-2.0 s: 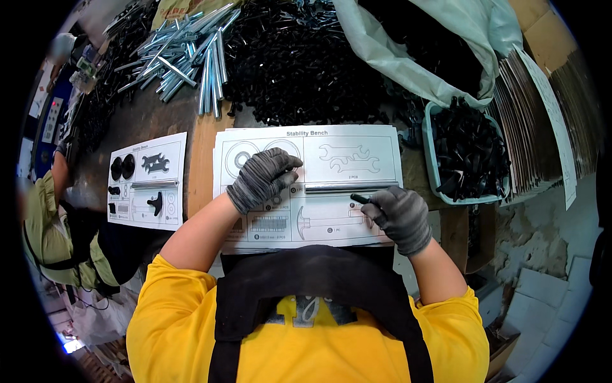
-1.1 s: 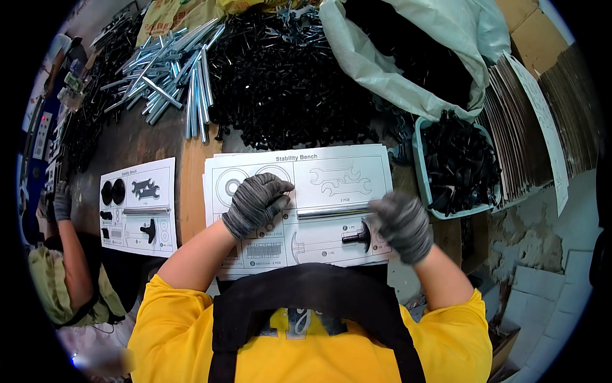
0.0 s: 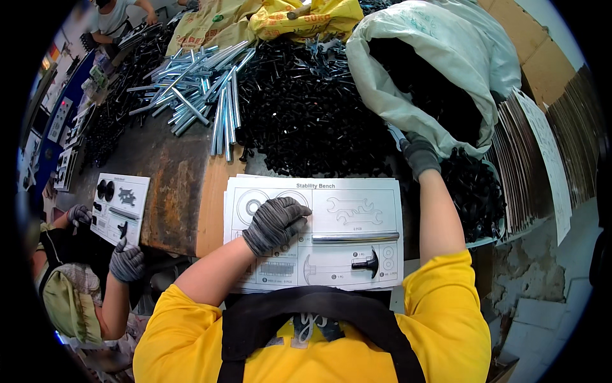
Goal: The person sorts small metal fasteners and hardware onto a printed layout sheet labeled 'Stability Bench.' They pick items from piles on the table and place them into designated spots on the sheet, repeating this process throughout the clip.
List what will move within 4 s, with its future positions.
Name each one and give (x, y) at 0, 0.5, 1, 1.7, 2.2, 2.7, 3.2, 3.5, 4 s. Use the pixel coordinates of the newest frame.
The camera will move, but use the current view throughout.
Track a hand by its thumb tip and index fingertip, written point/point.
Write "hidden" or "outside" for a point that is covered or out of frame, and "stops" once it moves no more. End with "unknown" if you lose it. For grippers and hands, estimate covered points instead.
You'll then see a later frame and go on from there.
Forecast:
flat steel wrench: (396, 136) (355, 181) (354, 201) (343, 201) (351, 203) stops
flat steel wrench: (399, 140) (355, 213) (372, 193) (367, 215) (356, 218) stops
left hand: (302, 221)/(306, 212) (360, 198)/(363, 180) (360, 206)/(361, 202) (328, 208)/(331, 194) (330, 204)/(341, 196) (326, 208)/(337, 199) (328, 212)/(333, 201) (330, 212)/(335, 204) (332, 198)/(334, 171)
right hand: (404, 142)/(408, 134) (355, 205)/(356, 192) (365, 198)/(362, 184) (375, 218)/(386, 213) (370, 222)/(371, 209) (373, 216)/(374, 201) (421, 104)/(427, 96) (417, 98)/(425, 98) (393, 135)/(392, 129)

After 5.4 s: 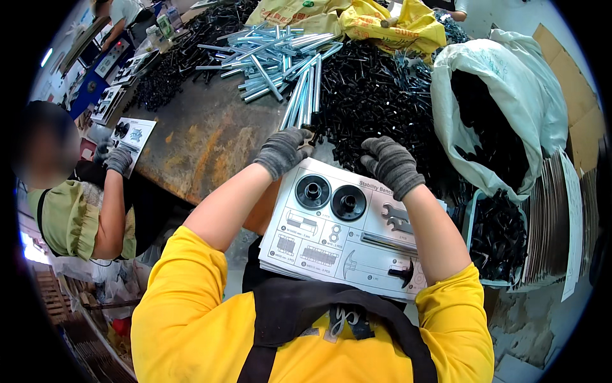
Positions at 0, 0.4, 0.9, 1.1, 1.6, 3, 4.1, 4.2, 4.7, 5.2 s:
long black bolt: hidden hidden (278, 169) (282, 206) (283, 213) (298, 217) (304, 221) stops
long black bolt: hidden hidden (355, 119) (345, 151) (319, 230) (308, 236) (308, 226) (305, 225) stops
left hand: (310, 149)/(307, 137) (310, 146)/(301, 143) (273, 172)/(275, 167) (277, 206)/(276, 200) (280, 217)/(277, 209) (287, 216)/(288, 210) (290, 228)/(295, 217) (290, 225)/(296, 210) (326, 137)/(328, 128) (291, 193)/(294, 184)
right hand: (363, 158)/(365, 146) (336, 136)/(340, 127) (371, 118)/(368, 118) (356, 167)/(347, 175) (325, 239)/(324, 225) (321, 243)/(325, 233) (316, 234)/(320, 224) (323, 229)/(324, 215) (365, 141)/(368, 129) (368, 138)/(370, 128)

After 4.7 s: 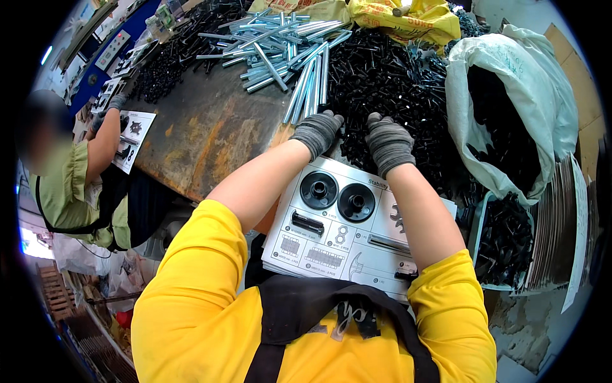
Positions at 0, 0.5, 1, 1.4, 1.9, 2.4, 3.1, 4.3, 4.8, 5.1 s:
printed layout sheet: (356, 233) (356, 233) (356, 233) (356, 233) (356, 233) (356, 233) (361, 233) (334, 224) (240, 194) (223, 189)
black T-shaped knob: (406, 277) (406, 277) (406, 277) (406, 277) (406, 277) (406, 277) (406, 277) (380, 277) (271, 234) (246, 220)
silver metal rod: (392, 245) (392, 245) (392, 245) (392, 245) (392, 245) (392, 245) (392, 245) (372, 250) (267, 205) (242, 193)
flat steel wrench: (396, 213) (396, 213) (396, 213) (396, 213) (396, 213) (396, 213) (396, 213) (378, 216) (274, 174) (247, 164)
flat steel wrench: (400, 225) (400, 225) (400, 225) (400, 225) (400, 225) (400, 225) (400, 225) (385, 232) (280, 188) (254, 176)
black plastic disc: (318, 190) (318, 190) (318, 190) (318, 190) (318, 190) (318, 190) (318, 190) (288, 180) (196, 155) (181, 155)
black plastic disc: (356, 202) (356, 202) (356, 202) (356, 202) (356, 202) (356, 202) (356, 202) (326, 193) (225, 161) (205, 158)
long black bolt: (308, 220) (308, 220) (308, 220) (308, 220) (308, 220) (308, 220) (308, 220) (276, 209) (186, 179) (171, 176)
long black bolt: (307, 226) (307, 226) (307, 226) (307, 226) (307, 226) (307, 226) (307, 226) (275, 216) (186, 184) (171, 181)
short black bolts: hidden hidden (292, 242) (296, 243) (288, 242) (292, 245) (290, 242) (258, 233) (175, 199) (162, 195)
short black bolts: hidden hidden hidden hidden (299, 242) (299, 247) (297, 246) (265, 235) (179, 200) (166, 196)
left hand: (334, 130)/(336, 121) (296, 192)/(299, 182) (288, 250)/(297, 235) (290, 244)/(303, 235) (282, 257)/(292, 229) (293, 256)/(300, 236) (295, 224)/(305, 208) (241, 228)/(241, 212) (175, 209)/(187, 193) (194, 213)/(204, 200)
right hand: (374, 135)/(378, 123) (378, 132)/(380, 122) (365, 126)/(366, 119) (357, 134)/(358, 127) (299, 259)/(303, 246) (306, 258)/(310, 249) (441, 256)/(443, 246) (424, 264)/(420, 246) (328, 240)/(321, 214) (300, 221)/(291, 201)

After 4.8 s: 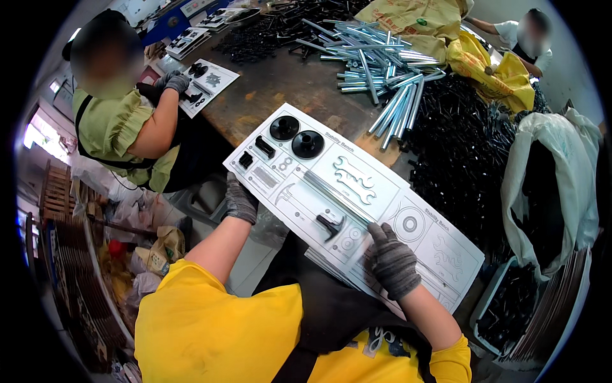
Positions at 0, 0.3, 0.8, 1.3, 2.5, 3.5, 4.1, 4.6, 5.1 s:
printed layout sheet: (312, 179) (297, 169) (280, 151) (264, 133) (272, 129) stops
black T-shaped knob: (331, 226) (311, 205) (284, 184) (263, 162) (266, 155) stops
silver metal rod: (338, 198) (317, 180) (294, 162) (275, 141) (279, 138) stops
flat steel wrench: (354, 172) (332, 155) (308, 141) (288, 123) (294, 120) stops
flat steel wrench: (355, 187) (334, 168) (309, 153) (287, 133) (290, 128) stops
black plastic disc: (284, 127) (269, 121) (256, 107) (243, 96) (250, 92) stops
black plastic disc: (308, 144) (290, 134) (273, 118) (256, 106) (263, 102) stops
long black bolt: (266, 145) (252, 137) (239, 120) (228, 108) (235, 105) stops
long black bolt: (264, 149) (250, 141) (238, 124) (226, 110) (232, 108) stops
short black bolts: (244, 159) (232, 151) (222, 132) (212, 118) (219, 115) stops
short black bolts: (248, 162) (236, 153) (225, 135) (215, 121) (219, 118) stops
silver metal rod: hidden hidden hidden hidden (449, 229) (435, 279) stops
left hand: (230, 169)/(247, 159) (247, 180)/(260, 172) (238, 162)/(248, 155) (222, 145)/(213, 145) (420, 230)/(420, 218) (403, 236)/(413, 230) (404, 237)/(413, 231) (405, 263)/(412, 254) (404, 262)/(413, 252)
right hand: (373, 250)/(375, 225) (355, 224)/(353, 203) (363, 226)/(362, 204) (433, 264)/(434, 251) (500, 295)/(506, 293) (425, 307)/(434, 298) (418, 311)/(428, 302) (431, 303)/(441, 296) (497, 241)/(501, 232)

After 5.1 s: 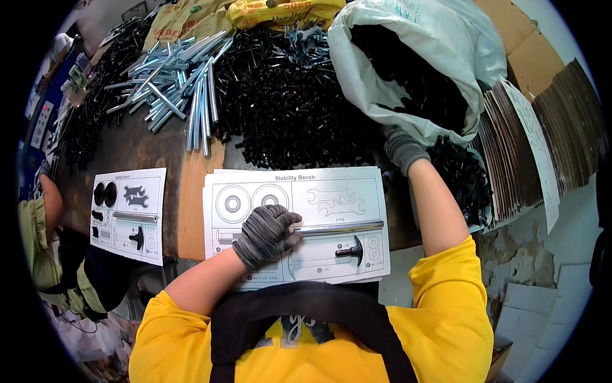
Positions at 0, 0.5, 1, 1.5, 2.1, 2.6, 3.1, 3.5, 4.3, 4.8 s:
flat steel wrench: hidden hidden hidden hidden hidden (331, 175) (313, 165) (310, 193) (328, 192) (326, 196)
flat steel wrench: hidden hidden hidden hidden hidden (333, 148) (349, 208) (343, 200) (335, 206) (334, 208)
left hand: (294, 237)/(294, 223) (295, 236)/(294, 220) (296, 232)/(296, 221) (295, 231)/(295, 221) (295, 229)/(296, 220) (325, 171)/(324, 158) (305, 169)/(301, 167) (299, 203)/(300, 184) (304, 199)/(313, 189) (304, 200)/(315, 190)
right hand: (386, 137)/(385, 127) (362, 99)/(372, 82) (338, 96)/(350, 77) (343, 85)/(348, 74) (351, 95)/(355, 88) (347, 154)/(343, 154) (354, 178)/(351, 176) (359, 189)/(352, 182) (349, 207)/(353, 193) (350, 208)/(355, 194)

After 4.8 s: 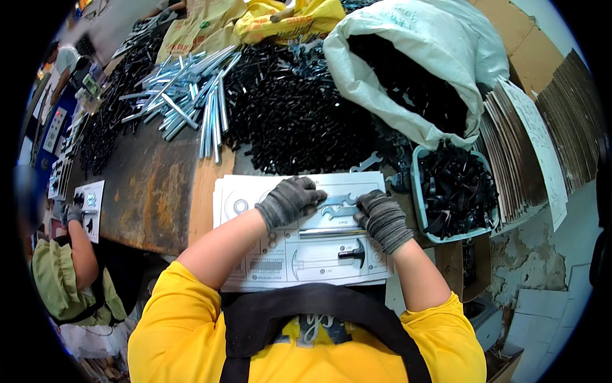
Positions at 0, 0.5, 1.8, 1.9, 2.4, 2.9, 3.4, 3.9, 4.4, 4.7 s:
black plastic disc: hidden hidden (275, 186) (254, 187) (242, 207) stops
black plastic disc: hidden hidden (305, 201) (294, 202) (275, 208) stops
long black bolt: hidden hidden hidden hidden hidden hidden hidden (191, 166) (226, 234) (228, 236)
long black bolt: hidden hidden hidden hidden hidden hidden hidden (261, 128) (261, 239) (261, 240)
left hand: (313, 205)/(324, 195) (314, 205)/(320, 195) (261, 181)/(266, 161) (249, 180)/(254, 162) (244, 212)/(246, 192) (231, 154)/(233, 143) (235, 136)/(232, 134) (184, 161)/(188, 156) (223, 239)/(220, 232) (225, 242)/(218, 238)
right hand: (358, 213)/(363, 200) (422, 104)/(427, 97) (301, 191)/(299, 180) (293, 193)/(290, 181) (278, 211)/(277, 198) (272, 158)/(274, 150) (249, 138)/(257, 129) (271, 113)/(266, 116) (268, 245)/(264, 234) (274, 250)/(270, 237)

